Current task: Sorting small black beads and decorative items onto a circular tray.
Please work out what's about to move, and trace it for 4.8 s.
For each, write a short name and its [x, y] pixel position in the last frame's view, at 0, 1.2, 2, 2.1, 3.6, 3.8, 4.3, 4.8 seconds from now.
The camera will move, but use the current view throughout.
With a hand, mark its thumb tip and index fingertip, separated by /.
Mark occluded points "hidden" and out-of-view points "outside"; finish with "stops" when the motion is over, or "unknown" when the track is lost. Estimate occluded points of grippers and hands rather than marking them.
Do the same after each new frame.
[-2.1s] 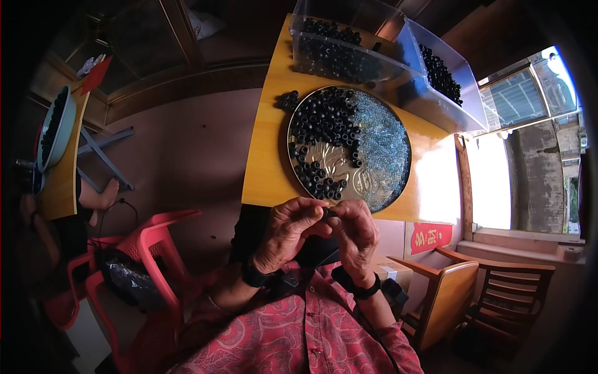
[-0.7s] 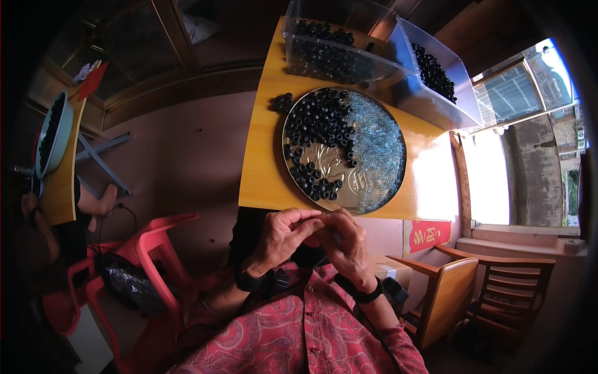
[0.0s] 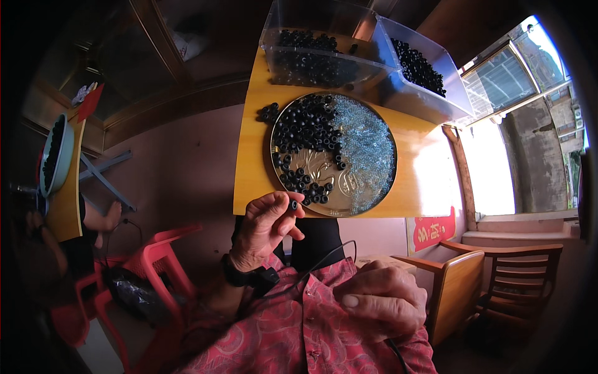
black ring bead: [293, 205] [296, 159] hidden hidden hidden hidden hidden hidden
left hand: [280, 194]/[300, 196] [288, 161]/[286, 158] [302, 170]/[295, 165] [303, 169]/[295, 165] [312, 214]/[320, 212] [312, 215]/[319, 214] [308, 214]/[318, 211] [302, 212]/[313, 203]
right hand: [346, 305]/[344, 299] [371, 329]/[376, 322] [352, 215]/[353, 210] [353, 214]/[353, 208] [362, 200]/[363, 193] [353, 203]/[355, 196] [351, 203]/[352, 197] [342, 217]/[341, 208]

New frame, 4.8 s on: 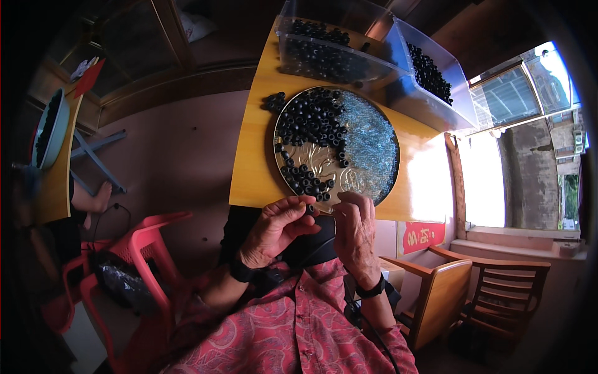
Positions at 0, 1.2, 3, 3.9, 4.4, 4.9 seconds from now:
black ring bead: [310, 209] hidden [296, 214] [300, 212] [317, 205] [321, 209]
left hand: [299, 207]/[311, 198] [303, 214]/[314, 205] [286, 212]/[297, 205] [290, 210]/[301, 201] [311, 211]/[319, 194] [316, 216]/[323, 196]
right hand: [339, 215]/[339, 205] [325, 223]/[320, 211] [333, 168]/[333, 153] [334, 174]/[334, 168] [328, 202]/[331, 195] [332, 207]/[336, 192]

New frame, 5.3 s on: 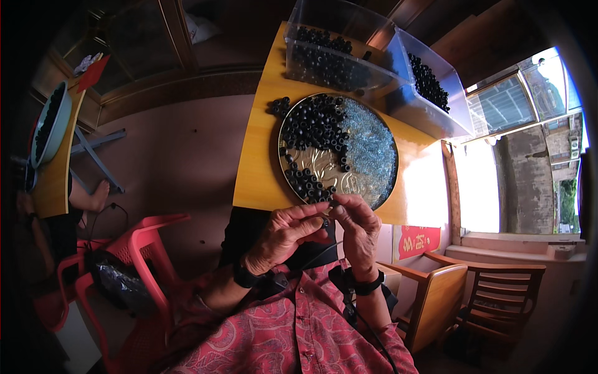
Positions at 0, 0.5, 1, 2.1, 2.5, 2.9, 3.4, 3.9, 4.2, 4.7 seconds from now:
black ring bead: [323, 215] [320, 216] [321, 217] [324, 221] [323, 222] [322, 224] [321, 226] [319, 228] [316, 228] hidden
left hand: [317, 221]/[326, 205] [311, 214]/[323, 208] [311, 213]/[322, 207] [314, 219]/[321, 211] [316, 222]/[321, 215] [320, 224]/[321, 213] [322, 229]/[324, 223] [311, 225]/[323, 219] [303, 224]/[317, 216] [312, 229]/[322, 220]
right hand: [335, 209]/[336, 197] [334, 218]/[337, 209] [329, 221]/[331, 214] [329, 224]/[332, 218] [330, 227]/[332, 219] [330, 233]/[328, 221] [326, 237]/[326, 227] [327, 235]/[331, 226] [326, 236]/[328, 227] [322, 240]/[325, 227]

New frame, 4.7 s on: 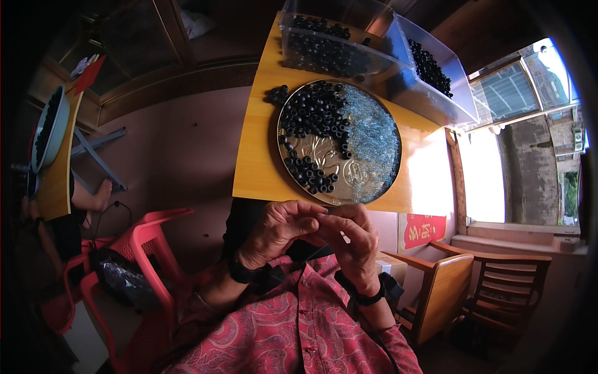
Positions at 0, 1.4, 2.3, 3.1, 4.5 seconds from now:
left hand: [313, 218]/[324, 209] [322, 228]/[325, 214] [323, 228]/[327, 215] [317, 219]/[323, 212] [306, 221]/[322, 209]
right hand: [324, 229]/[326, 215] [333, 230]/[336, 218] [336, 228]/[338, 221] [334, 225]/[331, 218] [330, 229]/[330, 218]

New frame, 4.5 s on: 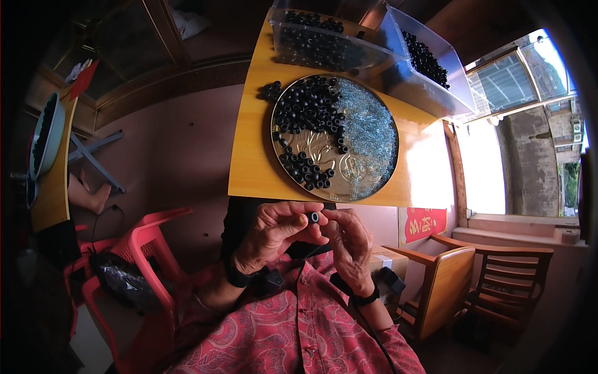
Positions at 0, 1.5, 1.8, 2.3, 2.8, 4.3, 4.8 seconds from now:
black ring bead: [314, 217] [315, 215] [313, 212] [317, 208] [329, 212] [288, 136] hidden
left hand: [302, 217]/[318, 205] [307, 218]/[322, 205] [302, 208]/[319, 197] [319, 220]/[319, 199] [326, 216]/[333, 200] [287, 141]/[288, 134] [291, 140]/[288, 130]
right hand: [327, 225]/[327, 214] [297, 229]/[311, 191] [307, 233]/[322, 193] [325, 214]/[325, 205] [337, 214]/[336, 213] [325, 210]/[328, 208] unknown

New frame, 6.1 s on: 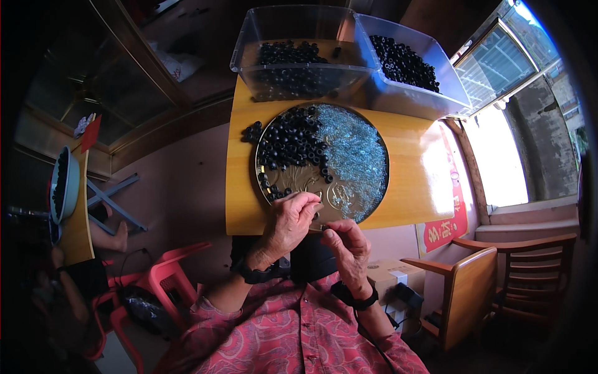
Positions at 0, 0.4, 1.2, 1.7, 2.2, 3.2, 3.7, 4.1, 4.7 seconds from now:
black ring bead: hidden hidden hidden [294, 218] [294, 221] [309, 230] hidden hidden hidden
left hand: [316, 204]/[319, 200] [320, 187]/[332, 176] [305, 204]/[308, 196] [282, 217]/[292, 208] [286, 223]/[293, 212] [306, 225]/[313, 221] [330, 223]/[335, 215] [330, 222]/[333, 216] [333, 225]/[336, 221]
right hand: [327, 234]/[327, 229] [338, 230]/[336, 220] [332, 228]/[335, 220] [322, 200]/[323, 195] [351, 203]/[352, 194] [355, 208]/[357, 206] [340, 222]/[341, 223] [344, 219]/[336, 229] [344, 223]/[339, 227]

